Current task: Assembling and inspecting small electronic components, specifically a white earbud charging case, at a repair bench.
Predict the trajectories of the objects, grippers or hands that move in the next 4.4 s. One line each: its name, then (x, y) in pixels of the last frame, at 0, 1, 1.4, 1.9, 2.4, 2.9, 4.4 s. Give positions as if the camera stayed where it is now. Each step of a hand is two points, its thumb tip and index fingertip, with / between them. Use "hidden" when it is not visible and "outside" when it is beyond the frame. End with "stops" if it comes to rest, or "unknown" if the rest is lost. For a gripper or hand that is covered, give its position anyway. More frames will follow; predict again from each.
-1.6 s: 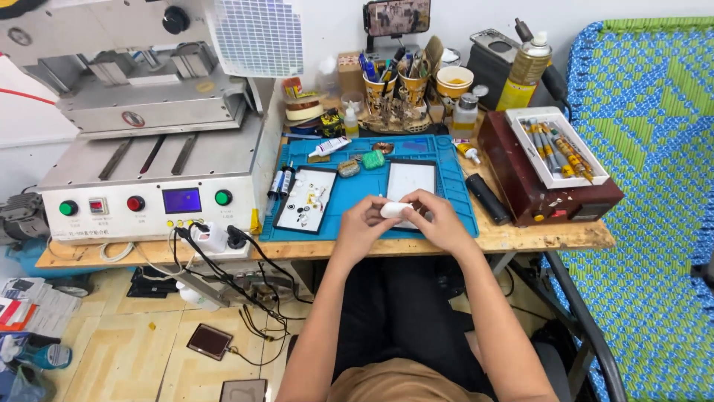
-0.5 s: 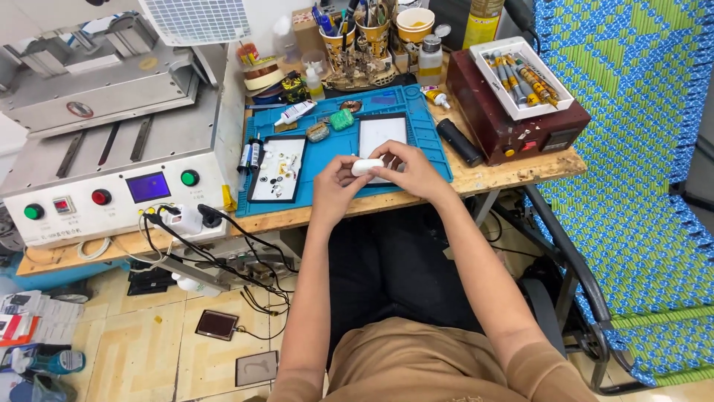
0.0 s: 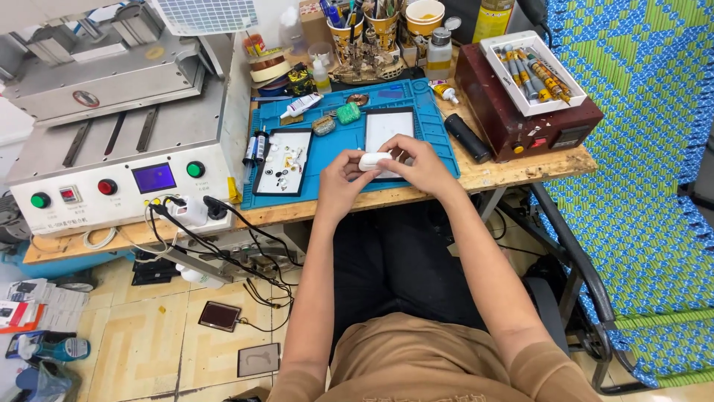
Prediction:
white earbud charging case: (375, 161) (374, 154) (404, 131) (420, 126) (412, 134) (412, 139) (432, 135)
left hand: (380, 173)/(369, 156) (371, 163)/(362, 139) (370, 161)/(364, 140) (369, 160)/(365, 145) (369, 160)/(367, 147) stops
right hand: (378, 165)/(379, 153) (375, 168)/(376, 151) (401, 132)/(410, 120) (418, 122)/(424, 103) (400, 133)/(395, 121) (396, 138)/(394, 128) (452, 112)/(416, 122)

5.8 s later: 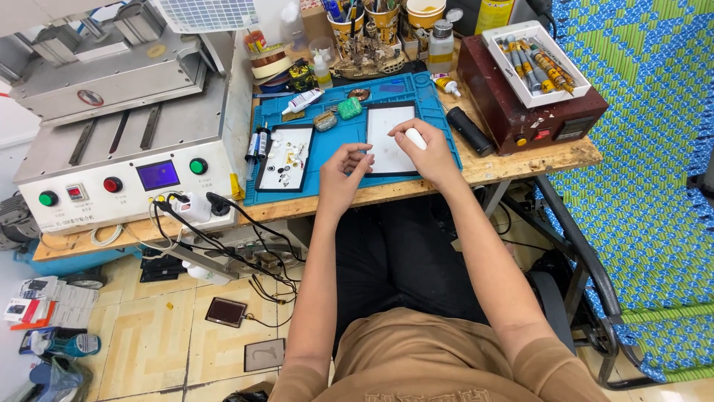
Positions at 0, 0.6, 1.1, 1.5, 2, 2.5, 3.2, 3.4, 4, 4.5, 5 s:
white earbud charging case: (416, 138) (418, 137) (413, 145) (396, 135) (377, 131) stops
left hand: (370, 156)/(370, 147) (369, 156)/(370, 147) (370, 155)/(370, 147) (368, 144)/(360, 126) (374, 139)/(369, 123) (374, 140)/(364, 121) (372, 138)/(371, 125) (371, 135)/(370, 124) (370, 137)/(368, 121) stops
right hand: (394, 131)/(389, 129) (405, 126)/(387, 125) (407, 125)/(386, 127) (403, 130)/(392, 98) (378, 136)/(376, 118) (383, 140)/(385, 118) (376, 144)/(377, 110) (378, 143)/(378, 103) (381, 142)/(378, 114) stops

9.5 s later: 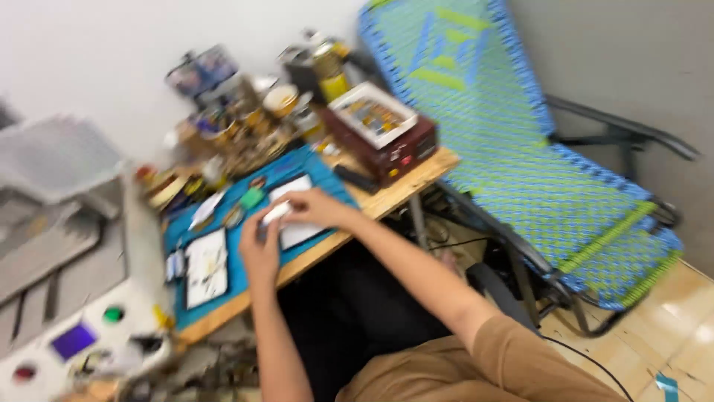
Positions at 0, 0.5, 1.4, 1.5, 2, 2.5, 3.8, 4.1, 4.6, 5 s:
left hand: (276, 218)/(270, 210) (285, 215)/(281, 203) (287, 215)/(280, 201) (285, 215)/(279, 203) (285, 216)/(280, 204) (285, 217)/(279, 204) (284, 217)/(261, 196) (287, 218)/(260, 198) (284, 219)/(266, 203) (306, 227)/(277, 197)
right hand: (282, 222)/(272, 203) (290, 218)/(278, 197) (297, 215)/(285, 197) (297, 216)/(286, 198) (295, 217)/(283, 197) (298, 214)/(286, 194) (291, 218)/(278, 195) (288, 215)/(278, 197) (291, 205)/(282, 196) (294, 216)/(280, 199)

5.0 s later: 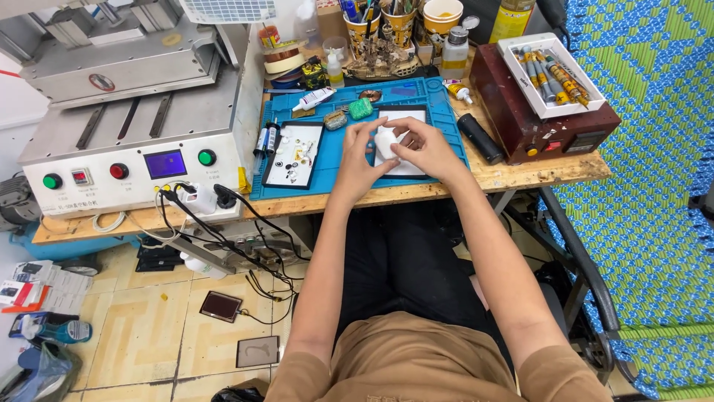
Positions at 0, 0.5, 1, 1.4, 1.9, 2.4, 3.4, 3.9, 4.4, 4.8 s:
left hand: (399, 161)/(386, 118) (400, 160)/(389, 123) (395, 152)/(378, 114) (396, 156)/(380, 117) (394, 153)/(383, 115) (386, 145)/(387, 116) (385, 139)/(380, 133) (366, 128)/(375, 130) (387, 140)/(382, 123) (372, 131)/(374, 125)
right hand: (392, 145)/(386, 121) (391, 144)/(392, 116) (405, 120)/(398, 110) (391, 136)/(392, 118) (386, 143)/(388, 121) (385, 144)/(388, 125) (386, 148)/(389, 131) (384, 155)/(382, 120) (385, 150)/(385, 116) (384, 159)/(380, 125)

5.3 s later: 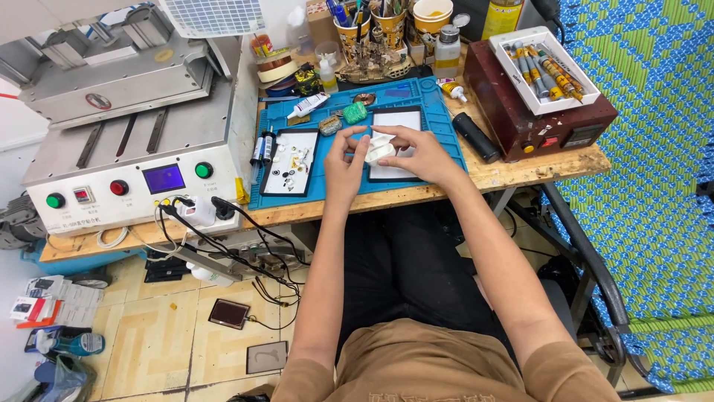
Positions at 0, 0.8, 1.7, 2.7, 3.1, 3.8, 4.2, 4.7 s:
left hand: (365, 137)/(364, 130) (379, 146)/(367, 125) stops
right hand: (381, 166)/(376, 129) (386, 145)/(386, 126) (389, 136)/(382, 132) (395, 132)/(383, 131) (389, 137)/(380, 132) stops

